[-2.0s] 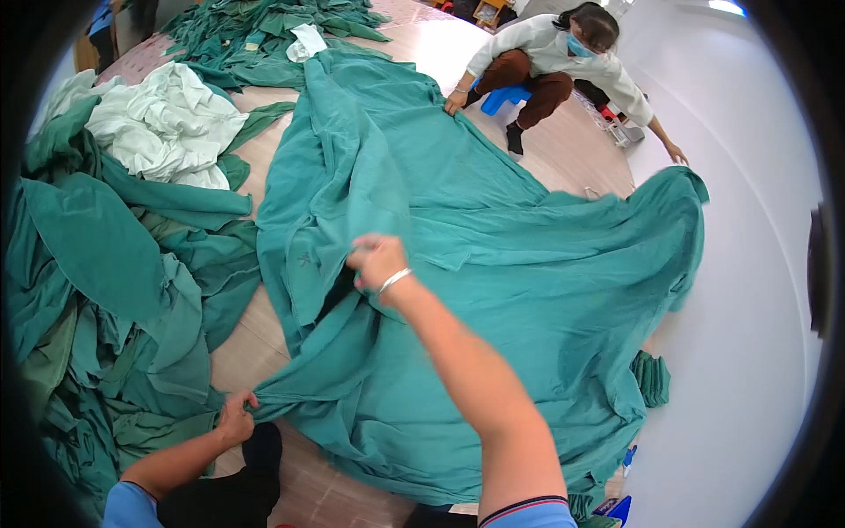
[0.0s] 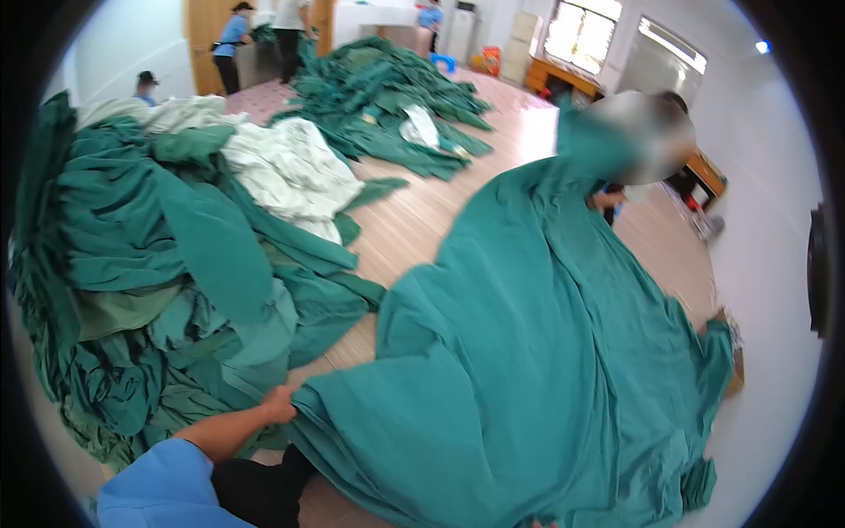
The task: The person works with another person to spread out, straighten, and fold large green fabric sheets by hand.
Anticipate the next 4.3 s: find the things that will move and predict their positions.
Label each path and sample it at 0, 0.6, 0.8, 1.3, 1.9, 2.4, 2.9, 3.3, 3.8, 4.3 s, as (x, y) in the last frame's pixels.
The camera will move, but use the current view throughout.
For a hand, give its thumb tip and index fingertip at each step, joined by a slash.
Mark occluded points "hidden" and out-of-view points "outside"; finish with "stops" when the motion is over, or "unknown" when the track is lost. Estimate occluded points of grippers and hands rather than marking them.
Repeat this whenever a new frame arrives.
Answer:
large green fabric sheet: (528, 356) (567, 424) (580, 468) (569, 447) (546, 405) (558, 395) (553, 429) (502, 387) (444, 418) (434, 401)
left hand: (298, 407)/(300, 398) (286, 385)/(285, 380) (277, 371)/(270, 368) (167, 298)/(165, 304) (196, 369)/(196, 371) (226, 383)/(226, 377) (200, 369)/(197, 366) (194, 343)/(200, 344) (132, 267)/(134, 258) (176, 348)/(176, 343)
right hand: (536, 524)/(545, 518) (683, 463)/(687, 460) unknown

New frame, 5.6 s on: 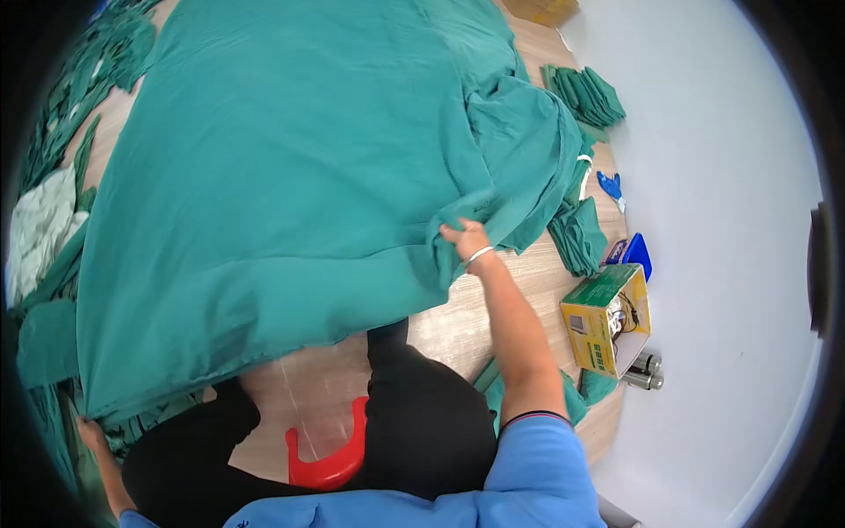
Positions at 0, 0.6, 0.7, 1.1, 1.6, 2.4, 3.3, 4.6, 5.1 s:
large green fabric sheet: (317, 158) (335, 148) (334, 149) (335, 154) (347, 169) (267, 153) (177, 206) (126, 212) (176, 195)
left hand: (87, 420)/(82, 415) (81, 411)/(77, 404) (83, 411)/(79, 406) (85, 410)/(82, 406) (81, 405)/(78, 400) (103, 412)/(100, 404) (134, 400)/(124, 392) (238, 353)/(243, 332) unknown
right hand: (450, 224)/(451, 219) (472, 231)/(476, 230) (468, 227)/(470, 226) (502, 241)/(504, 242) (611, 267)/(617, 268) (479, 242)/(499, 235) (642, 200)/(645, 195) unknown

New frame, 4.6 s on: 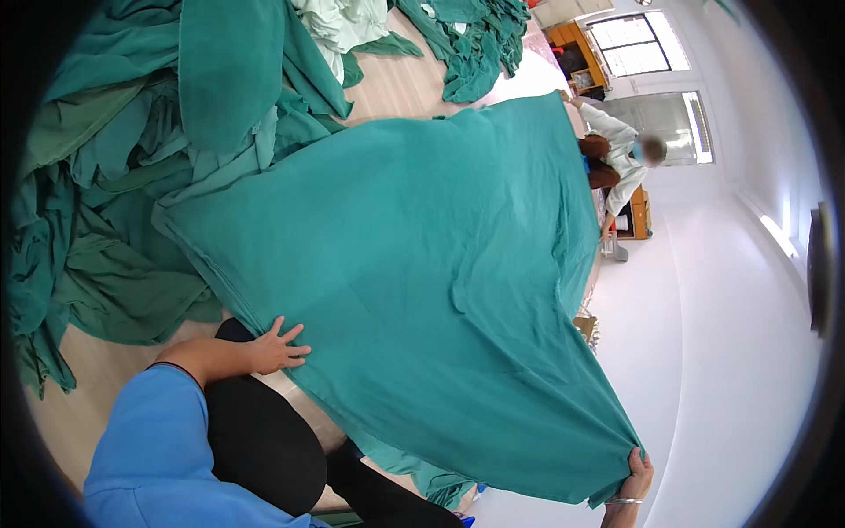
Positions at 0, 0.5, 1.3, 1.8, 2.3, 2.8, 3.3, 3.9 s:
large green fabric sheet: (436, 271) (418, 279) (402, 288) (435, 280) (395, 239) (450, 206) (408, 255) (417, 267)

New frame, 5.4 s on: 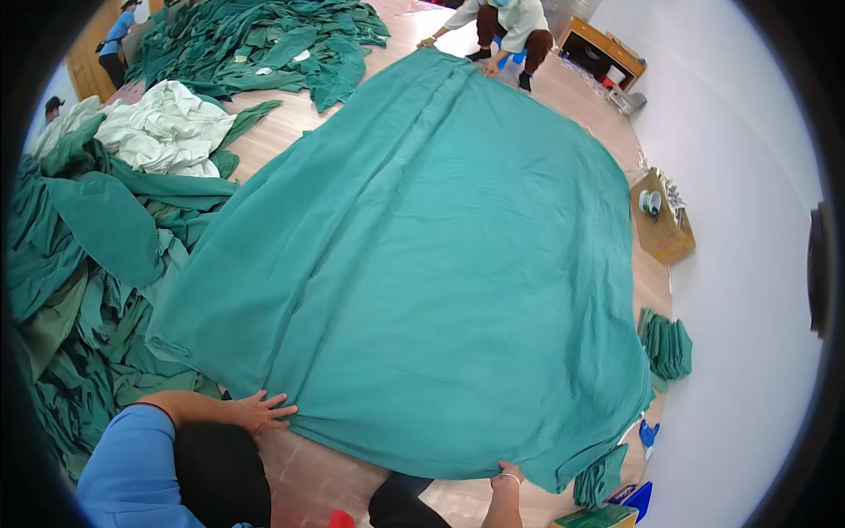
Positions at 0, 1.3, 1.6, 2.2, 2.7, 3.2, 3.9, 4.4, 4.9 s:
large green fabric sheet: (429, 264) (359, 269) (325, 247) (169, 236) (163, 267) (169, 247) (244, 223) (236, 233) (288, 226)
left hand: (259, 443)/(287, 426) (276, 433)/(288, 426) (279, 428)/(293, 426) (272, 434)/(284, 431) (282, 440)/(289, 434) (142, 315)/(125, 309) (151, 313)/(148, 311) (146, 313)/(143, 307) (134, 330)/(133, 318)
right hand: (510, 459)/(511, 456) (704, 395)/(692, 380) (729, 290)/(705, 273) unknown

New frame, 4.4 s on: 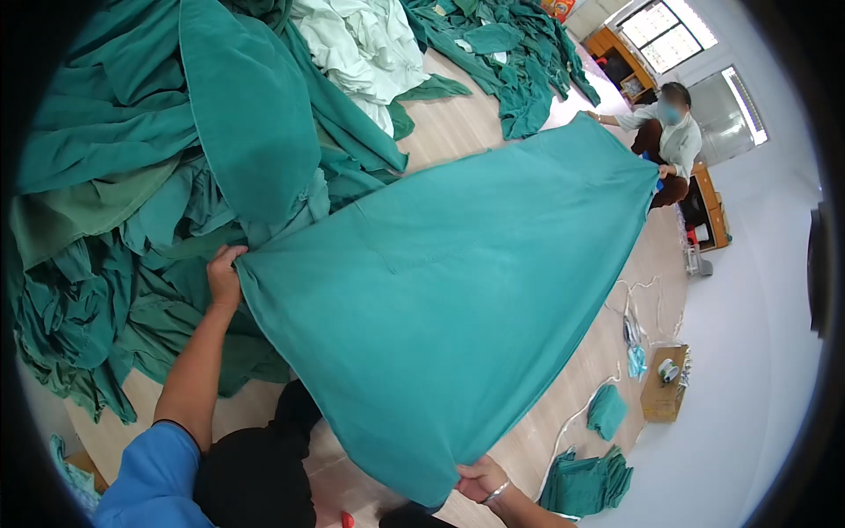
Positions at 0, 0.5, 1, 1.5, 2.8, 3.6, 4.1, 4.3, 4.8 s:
large green fabric sheet: (456, 277) (481, 281) (509, 286) (485, 286) (473, 256) (443, 274) (462, 262) (467, 254) (477, 297)
left hand: (246, 261)/(244, 250) (224, 283)/(232, 269) (248, 312)/(256, 304) (245, 298)/(248, 297) (348, 408)/(369, 395) (342, 328)/(329, 316) (340, 298)/(339, 270) (342, 281)/(329, 237) (360, 365)/(351, 341)
right hand: (455, 468)/(448, 449) (414, 460)/(413, 451) (438, 478)/(436, 473) (438, 462)/(440, 458) (373, 393)/(385, 391) (388, 361)/(397, 358) (386, 378)/(406, 382) (386, 373)/(383, 372) (418, 445)/(418, 434)

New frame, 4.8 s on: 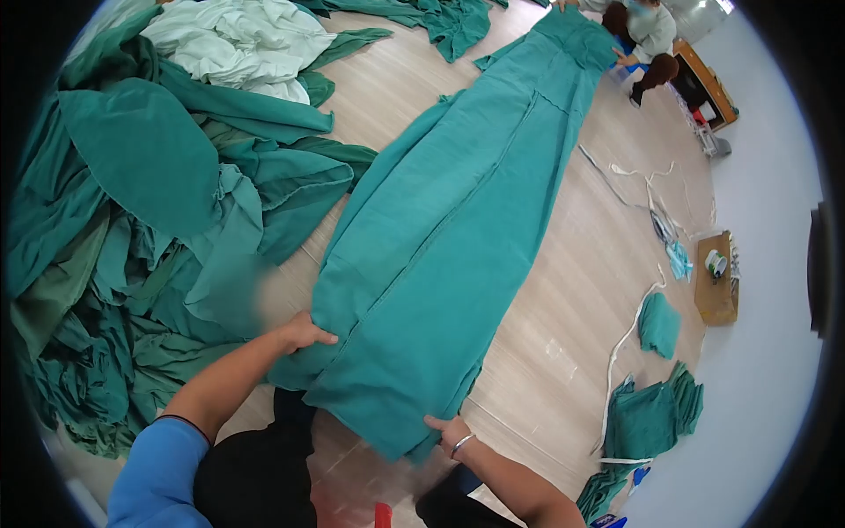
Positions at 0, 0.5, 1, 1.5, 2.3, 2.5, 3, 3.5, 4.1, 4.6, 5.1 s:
large green fabric sheet: (449, 231) (488, 195) (481, 193) (480, 177) (493, 176) (492, 173) (495, 173) (493, 176) (495, 173) (478, 194) (479, 246)
left hand: (334, 343)/(327, 320) (350, 152)/(364, 165) (378, 222)/(361, 200) (386, 192)/(372, 176) (381, 207)/(357, 204) (376, 208)/(354, 202) (379, 209)/(354, 199) (379, 210)/(355, 200) (377, 211)/(354, 201) (361, 232)/(348, 218) (344, 172)/(348, 184)
right hand: (426, 418)/(429, 404) (557, 293)/(531, 294) (493, 297)/(508, 303) (509, 282)/(522, 284) (490, 295)/(508, 302) (491, 295)/(510, 302) (491, 295)/(510, 303) (491, 295)/(509, 303) (490, 296)/(510, 302) (482, 324)/(491, 329) (570, 340)/(548, 345)

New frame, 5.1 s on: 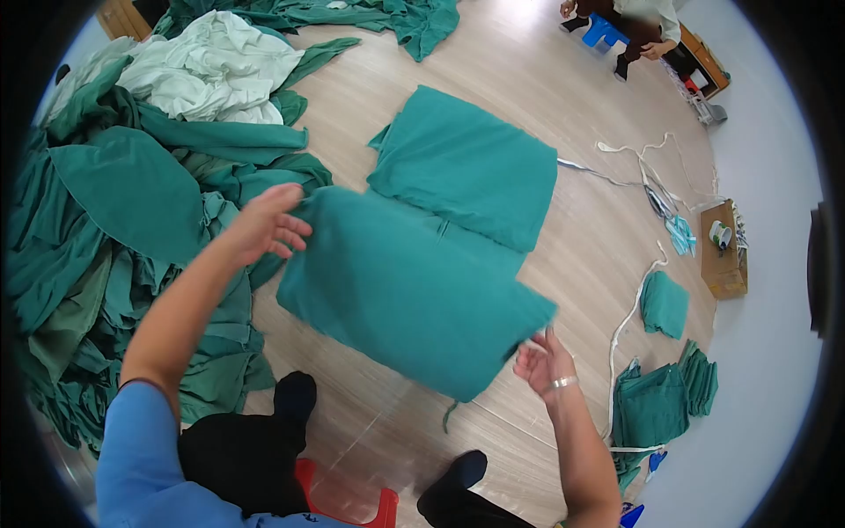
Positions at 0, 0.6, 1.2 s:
large green fabric sheet: (436, 244) (408, 304) (398, 286)
left hand: (295, 192)/(307, 201) (274, 337)/(283, 319) (333, 278)/(327, 260)
right hand: (550, 330)/(528, 336) (489, 419)/(486, 415) (474, 325)/(479, 320)

